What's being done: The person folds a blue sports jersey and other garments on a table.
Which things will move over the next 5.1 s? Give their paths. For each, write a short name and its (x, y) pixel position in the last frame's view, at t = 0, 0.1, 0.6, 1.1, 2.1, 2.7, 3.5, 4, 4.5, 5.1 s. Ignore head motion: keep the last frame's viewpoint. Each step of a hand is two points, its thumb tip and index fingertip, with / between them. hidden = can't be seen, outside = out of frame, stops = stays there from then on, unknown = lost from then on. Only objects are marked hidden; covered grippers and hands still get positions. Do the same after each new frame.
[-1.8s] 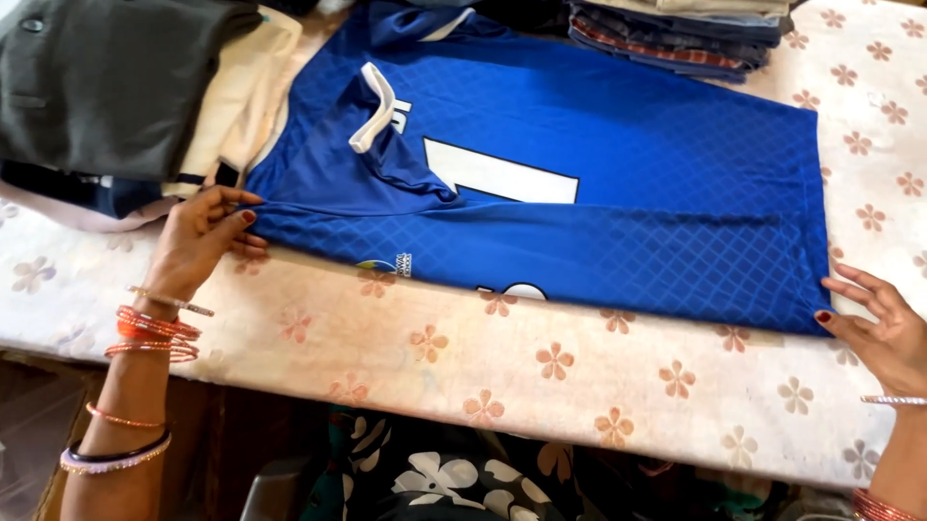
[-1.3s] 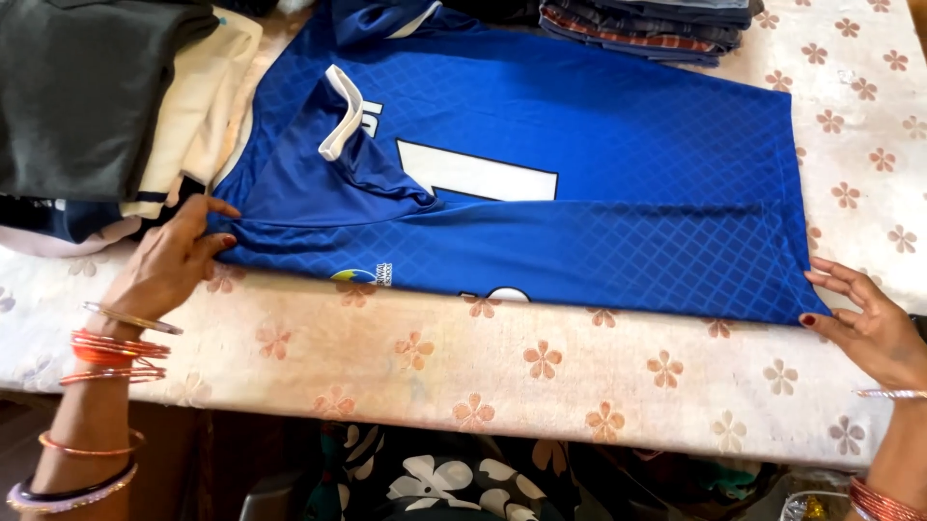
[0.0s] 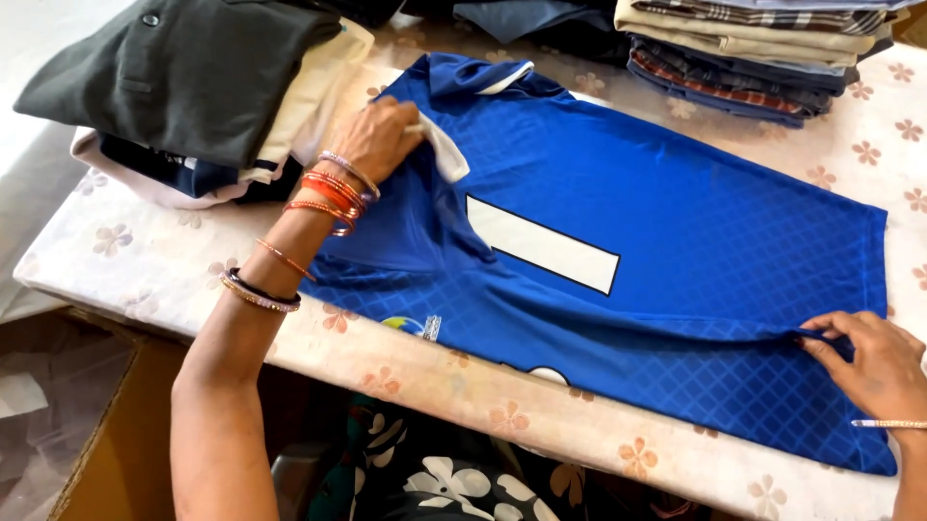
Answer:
blue sports jersey: (594, 260) (596, 261) (581, 258) (587, 245) (554, 239) (525, 219) (541, 219) (561, 240) stops
left hand: (425, 142)/(413, 131) (422, 124)/(406, 120) (414, 116)/(398, 122) (375, 123)/(369, 98) (311, 242)/(283, 199) (286, 226)/(264, 199) (306, 249)/(273, 211) (294, 242)/(284, 210) (427, 284)/(434, 230) (418, 342)/(437, 286)
right hand: (804, 343)/(812, 331) (806, 335)/(823, 331) (832, 333)/(845, 341) unknown

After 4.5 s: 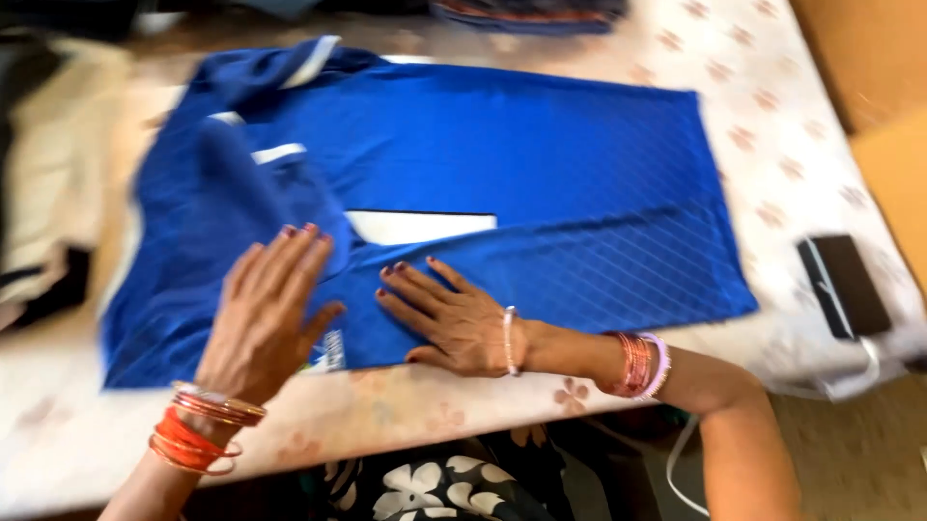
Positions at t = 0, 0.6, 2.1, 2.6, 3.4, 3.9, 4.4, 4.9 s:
blue sports jersey: (427, 210) (427, 210) (453, 188) (446, 190) (469, 188) (476, 190) (479, 189) (485, 198)
left hand: (326, 302)/(312, 242) (341, 360)/(341, 296) (489, 366)/(516, 310) (489, 368)/(515, 313) (475, 358)/(487, 347) (490, 363)/(499, 343) (496, 361)/(504, 349) (541, 351)/(564, 279)
right hand: (405, 363)/(381, 295) (647, 350)/(656, 283) (723, 287)/(726, 273) (753, 293)/(771, 264) (761, 327)/(769, 300) (766, 336)/(774, 300) (762, 333)/(780, 301) (623, 308)/(642, 248)

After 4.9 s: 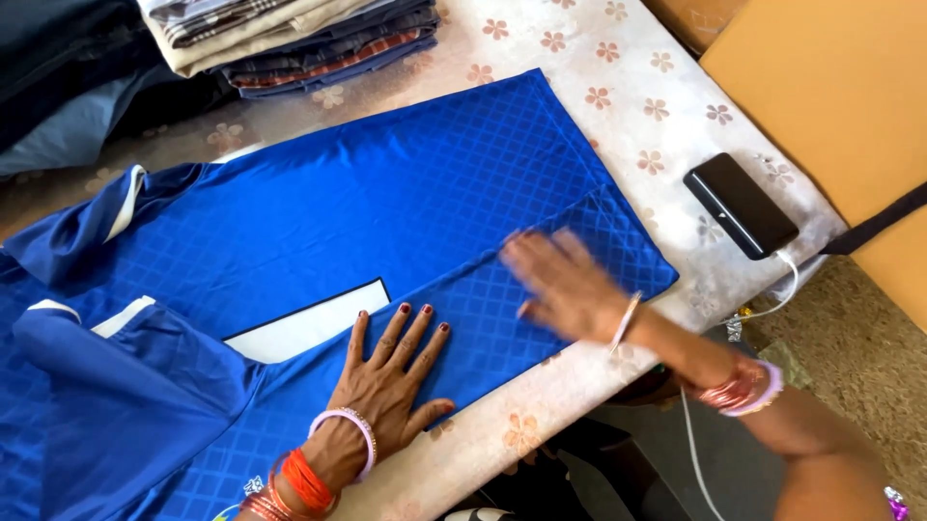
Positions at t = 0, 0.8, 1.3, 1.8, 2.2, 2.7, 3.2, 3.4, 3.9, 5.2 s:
blue sports jersey: (319, 282) (319, 282) (332, 272) (297, 302) (305, 303) (314, 304) (323, 292) (314, 301) (321, 298) (343, 287)
left hand: (455, 401)/(444, 323) (286, 395)/(301, 377) (217, 387)/(256, 374) (151, 364)/(217, 356) (98, 490)/(224, 442) (203, 476)/(240, 457) (199, 363)/(188, 335) (134, 375)/(132, 361) outside (270, 428)/(210, 369)
right hand: (522, 312)/(513, 247) (467, 201)/(456, 172) (133, 309)/(114, 269) (161, 328)/(133, 327) (279, 389)/(242, 406) (278, 399)/(223, 381) (278, 396)/(252, 403) (271, 384)/(251, 385) (284, 382)/(254, 407) (293, 424)/(222, 405)

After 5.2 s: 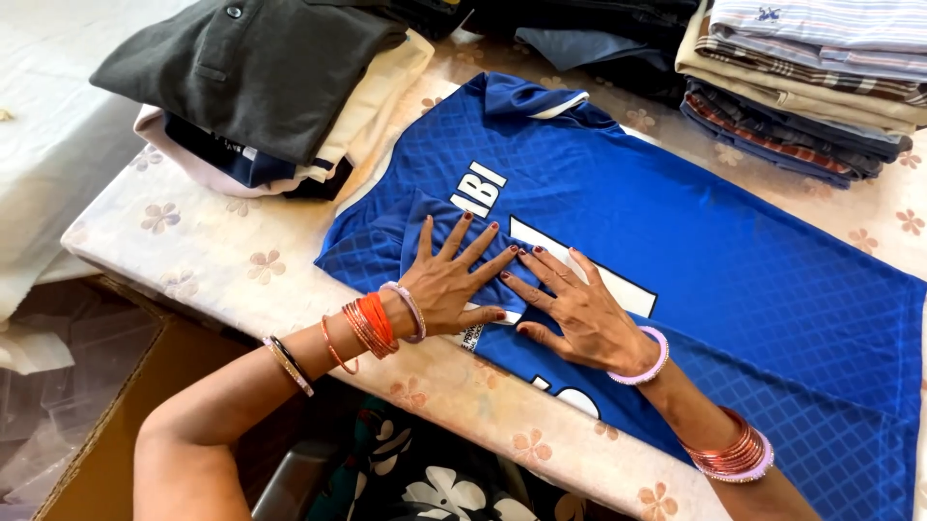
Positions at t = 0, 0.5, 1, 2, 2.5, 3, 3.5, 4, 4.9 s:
blue sports jersey: (623, 282) (623, 282) (623, 282) (590, 301) (596, 330) (609, 348) (590, 344) stops
left hand: (506, 317)/(512, 248) (510, 318)/(521, 241) (520, 302)/(527, 245) (541, 73)/(529, 68) (421, 139)/(422, 134) (370, 219)/(398, 204) (329, 246)/(378, 242) (538, 237)/(549, 219) (512, 199)/(520, 161)
right hand: (520, 330)/(505, 275) (510, 356)/(504, 286) (590, 354)/(592, 290) (852, 319)/(874, 306) (904, 452)/(916, 436) (913, 495)/(923, 483) outside (736, 399)/(741, 358) (803, 371)/(836, 335)

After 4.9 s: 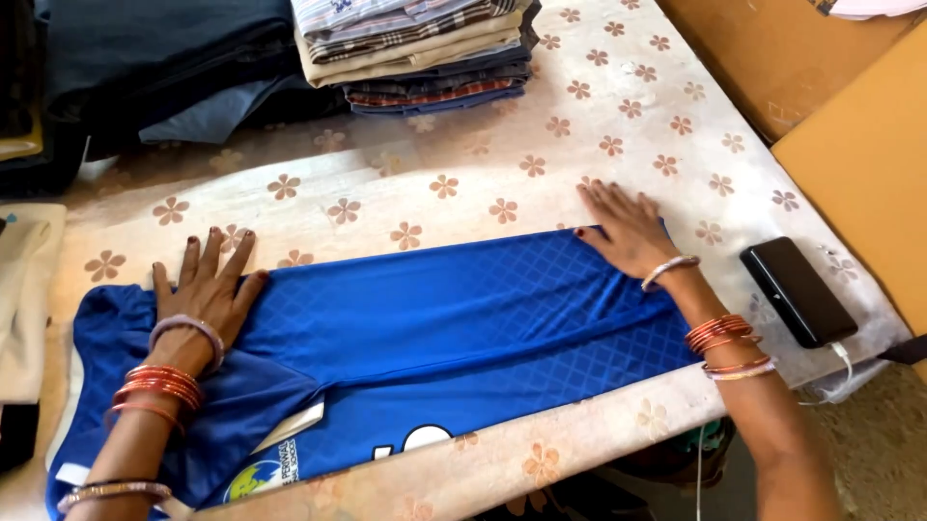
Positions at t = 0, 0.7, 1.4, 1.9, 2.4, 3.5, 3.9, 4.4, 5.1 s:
blue sports jersey: (391, 355) (398, 352) (390, 341) (395, 338) (401, 345) (400, 344) (326, 397) (339, 397) (330, 411)
left hand: (264, 276)/(248, 236) (239, 268)/(239, 266) (201, 272)/(179, 258) (166, 287)/(146, 288) (173, 289)/(142, 283) (123, 276)/(119, 263) (135, 292)/(122, 264) (144, 292)/(129, 257) (145, 288)/(144, 271)
right hand: (577, 236)/(580, 192) (603, 221)/(604, 217) (651, 197)/(647, 183) (631, 214)/(642, 209) (636, 208)/(641, 193) (329, 403)/(304, 396) outside/(109, 496) (199, 434)/(186, 426) (234, 486)/(203, 508)

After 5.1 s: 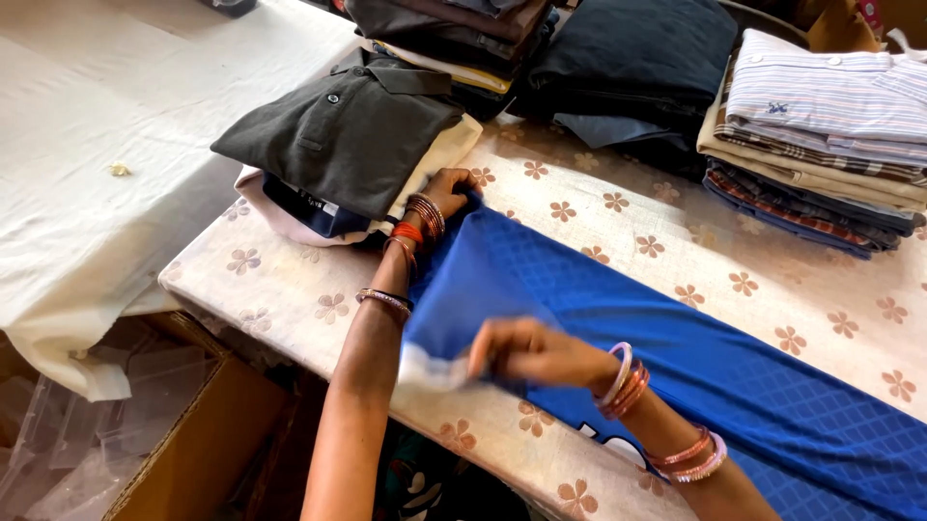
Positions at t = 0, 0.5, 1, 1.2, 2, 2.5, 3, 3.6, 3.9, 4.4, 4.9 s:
left hand: (471, 201)/(481, 191) (459, 195)/(471, 193) (491, 176)/(477, 158) (478, 187)/(470, 172) (512, 211)/(522, 195) (536, 233)/(532, 199) (517, 217)/(519, 170) (525, 230)/(510, 190) (521, 225)/(506, 185) stops
right hand: (495, 365)/(476, 362) (478, 398)/(451, 383) (568, 280)/(555, 260) (604, 312)/(611, 263) (593, 337)/(605, 281) (580, 352)/(591, 296) (588, 354)/(597, 294) (764, 384)/(789, 347) (916, 424)/outside (712, 402)/(733, 352) (911, 436)/outside

